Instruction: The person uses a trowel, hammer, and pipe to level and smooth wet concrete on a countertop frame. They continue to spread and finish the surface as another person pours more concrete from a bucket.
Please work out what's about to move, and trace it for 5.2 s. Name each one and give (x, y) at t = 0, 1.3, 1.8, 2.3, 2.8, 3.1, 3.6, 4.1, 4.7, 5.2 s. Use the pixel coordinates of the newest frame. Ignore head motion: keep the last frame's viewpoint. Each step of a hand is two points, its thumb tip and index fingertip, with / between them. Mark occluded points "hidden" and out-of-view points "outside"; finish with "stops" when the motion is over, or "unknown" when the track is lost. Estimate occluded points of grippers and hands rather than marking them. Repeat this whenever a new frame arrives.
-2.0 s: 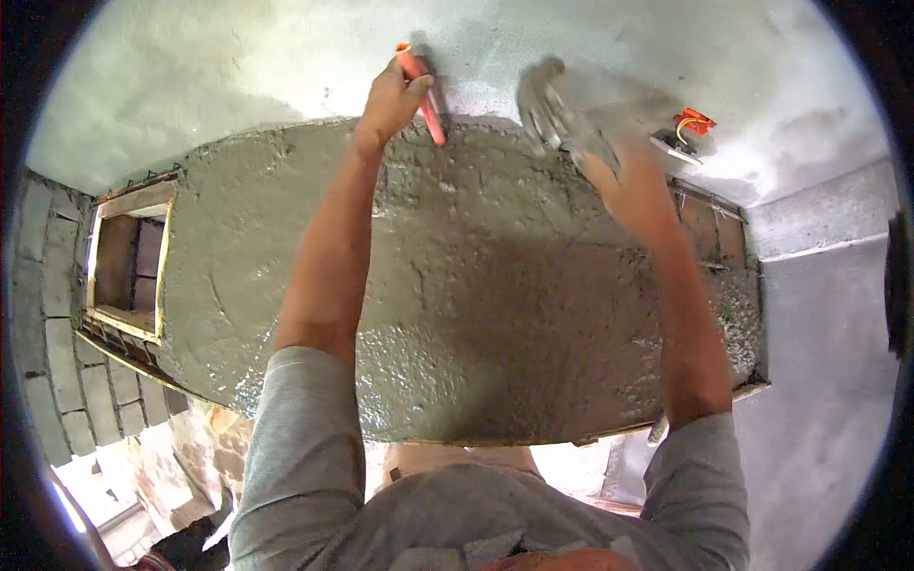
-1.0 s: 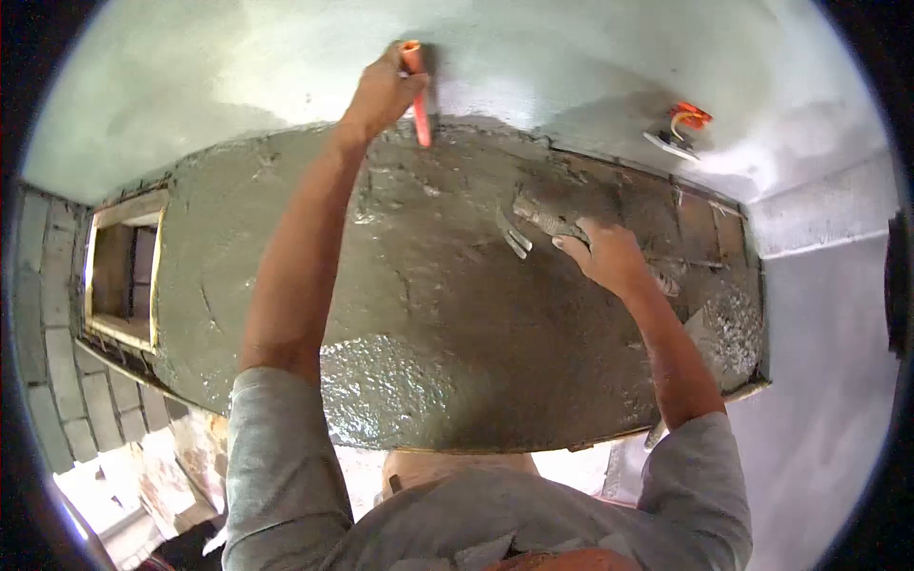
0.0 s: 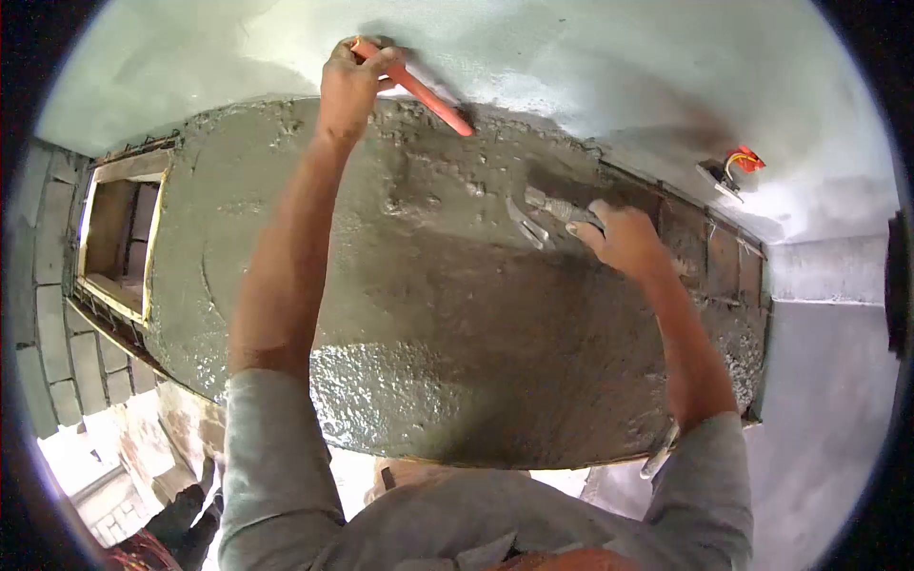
orange plastic pipe: (416, 87) (486, 73) (478, 73) (485, 81) (476, 85) (489, 85) (486, 83) (487, 84) (499, 60) (495, 77)
claw hammer: (578, 217) (573, 211) (568, 200) (631, 236) (602, 220) (585, 177) (574, 192) (654, 102) (611, 65) (573, 79)
left hand: (410, 38)/(409, 42) (511, 55)/(486, 36) (504, 55)/(479, 42) (506, 64)/(488, 48) (496, 69)/(476, 58) (508, 75)/(489, 60) (508, 73)/(488, 59) (506, 72)/(492, 56) (506, 72)/(500, 52) (498, 83)/(491, 71)
right hand: (577, 224)/(598, 210) (570, 221)/(594, 204) (567, 200)/(589, 181) (625, 243)/(648, 236) (596, 223)/(617, 206) (581, 185)/(603, 180) (569, 188)/(594, 179) (634, 112)/(642, 112) (597, 96)/(633, 76) (572, 98)/(608, 81)

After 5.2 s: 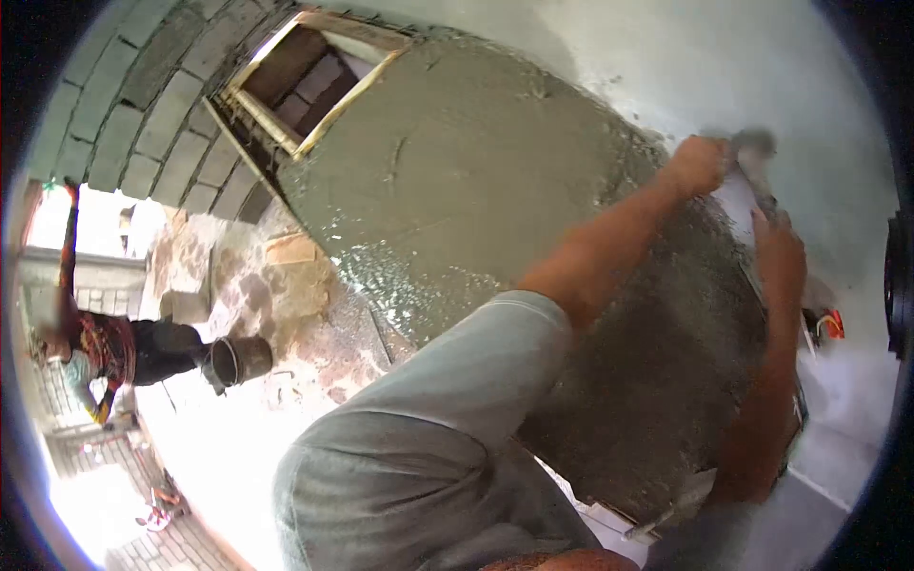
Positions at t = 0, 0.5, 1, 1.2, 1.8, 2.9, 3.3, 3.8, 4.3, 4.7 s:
orange plastic pipe: (716, 163) (706, 172) (706, 172) (706, 172) (709, 170) (707, 165) (706, 165) (683, 143) (705, 164) (706, 167)
claw hammer: (764, 197) (810, 358) (801, 372) (785, 356) (800, 317) (785, 217) (779, 212) (797, 247) stops
left hand: (716, 169)/(714, 157) (362, 115)/(380, 96) (290, 213)/(294, 194) (376, 194)/(382, 176) (735, 181)/(725, 147) (728, 167)/(722, 147) (727, 165)/(722, 145) (699, 140)/(701, 119) (720, 171)/(725, 160) (713, 171)/(718, 148)
right hand: (760, 209)/(781, 210) (784, 374)/(798, 368) (789, 381)/(772, 393) (780, 380)/(765, 384) (808, 336)/(803, 330) (800, 198)/(806, 176) (799, 205)/(805, 180) (814, 244)/(825, 215) (815, 254)/(821, 226) (810, 260)/(824, 226)

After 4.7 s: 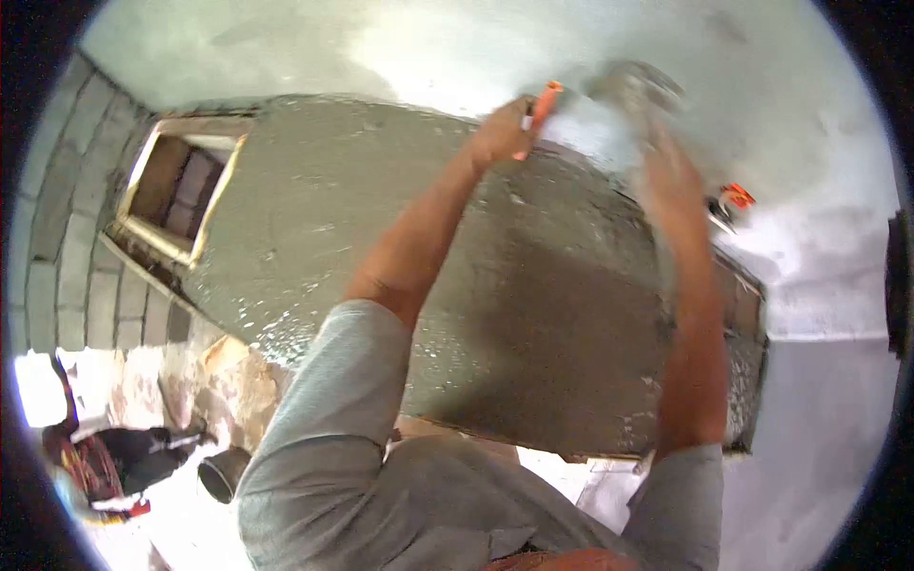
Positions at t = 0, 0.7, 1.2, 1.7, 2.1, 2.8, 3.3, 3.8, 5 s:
claw hammer: (651, 150) (654, 550) (493, 562) outside (559, 570) hidden hidden hidden hidden
pointed steel trowel: hidden (668, 419) (668, 419) (678, 412) (687, 414) (699, 479) (710, 445) (733, 449) (741, 453)
left hand: (537, 122)/(536, 100) (565, 260)/(568, 219) (628, 468)/(629, 441) (654, 462)/(665, 438) (674, 456)/(669, 442) (663, 531)/(673, 506) (502, 524)/(491, 516) (463, 511)/(459, 509) (521, 558)/(516, 551)
right hand: (649, 150)/(655, 114) (670, 546)/(681, 535) (501, 557)/(497, 561) outside outside (684, 499)/(677, 493) (700, 490)/(701, 475) (721, 480)/(729, 470) (741, 475)/(739, 473)

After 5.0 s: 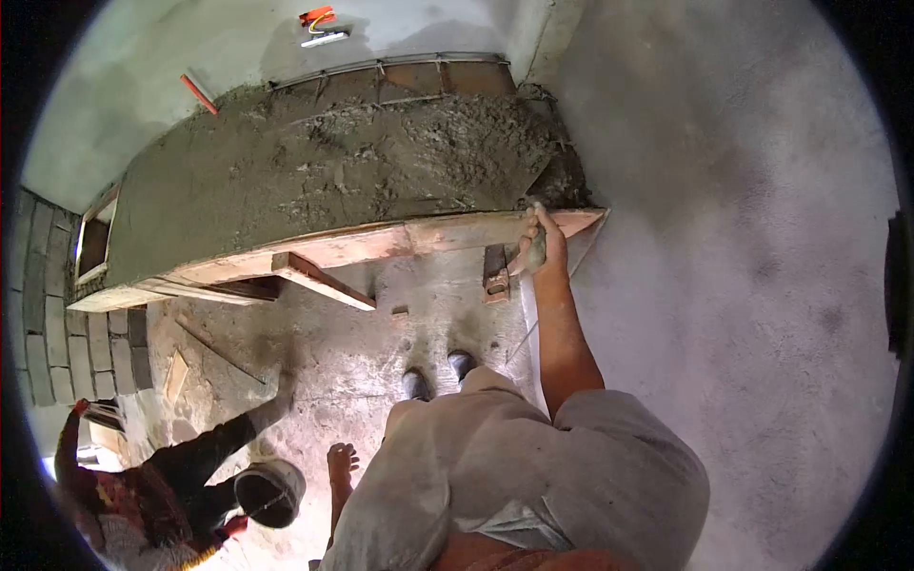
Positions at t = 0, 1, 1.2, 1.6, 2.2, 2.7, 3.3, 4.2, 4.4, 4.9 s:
pointed steel trowel: (534, 186) (540, 148) (530, 134) (545, 181) (605, 363) (589, 361) (613, 376) (616, 361) (614, 347) (616, 336)
left hand: (352, 446)/(347, 438) (367, 441)/(361, 438) (367, 446)/(360, 443) (380, 445)/(372, 436) (385, 452)/(378, 444) (380, 457)/(374, 449) (396, 452)/(388, 443) (396, 451)/(390, 443) (397, 448)/(389, 440) (400, 447)/(393, 436)
right hand: (542, 205)/(537, 205) (553, 190)/(560, 176) (542, 164)/(544, 154) (573, 237)/(577, 214) (591, 403)/(602, 380) (581, 403)/(589, 379) (600, 417)/(607, 395) (604, 399)/(603, 385) (599, 387)/(604, 368) (608, 366)/(603, 358)

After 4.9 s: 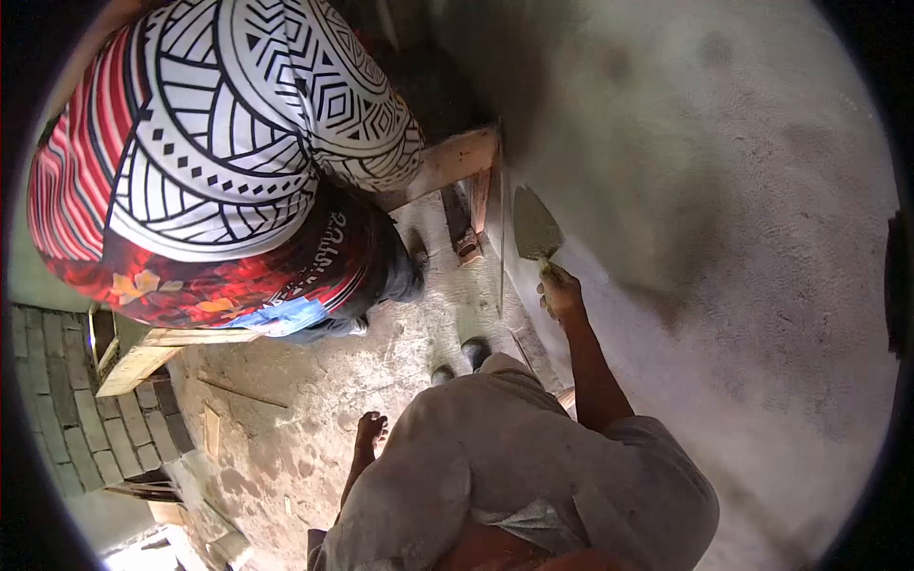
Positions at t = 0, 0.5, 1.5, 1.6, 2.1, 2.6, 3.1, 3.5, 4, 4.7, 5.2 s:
pointed steel trowel: (538, 236) (532, 225) (444, 183) (418, 169) (322, 130) (412, 101) (447, 102) (442, 109) (442, 112) (395, 72) (350, 103)
left hand: (387, 416)/(381, 408) (385, 405)/(378, 401) (387, 419)/(379, 412) (387, 422)/(381, 417) (364, 389)/(364, 386) (373, 386)/(370, 382) (367, 361)/(364, 358) (375, 366)/(371, 364) (363, 348)/(359, 347) (323, 353)/(322, 352) (330, 343)/(328, 342)
right hand: (542, 269)/(540, 265) (540, 258)/(538, 254) (474, 215)/(472, 218) (448, 207)/(449, 212) (334, 147)/(338, 155) (412, 113)/(412, 118) (458, 110)/(452, 112) (452, 122)/(443, 128) (454, 135)/(449, 142) (408, 92)/(413, 87) (370, 116)/(373, 113)

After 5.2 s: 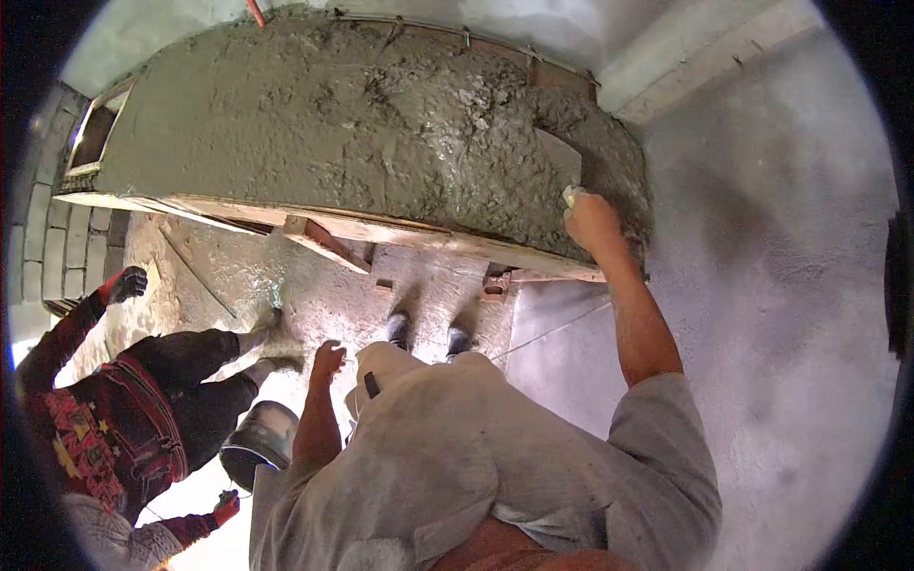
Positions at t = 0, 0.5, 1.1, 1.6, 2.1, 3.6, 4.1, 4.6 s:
pointed steel trowel: (564, 167) (500, 168) (496, 234) (651, 276) (633, 166) (436, 171) (447, 213) (641, 267)
left hand: (344, 347)/(339, 339) (360, 367)/(355, 358) (352, 326)/(349, 317) (345, 326)/(343, 319) (330, 340)/(328, 331) (320, 357)/(318, 350) (320, 333)/(320, 324) (330, 334)/(331, 325)
right hand: (575, 208)/(577, 201) (525, 215)/(526, 206) (523, 273)/(515, 267) (652, 292)/(641, 292) (626, 202)/(630, 193) (449, 236)/(456, 213) (472, 269)/(475, 248) (621, 307)/(628, 305)

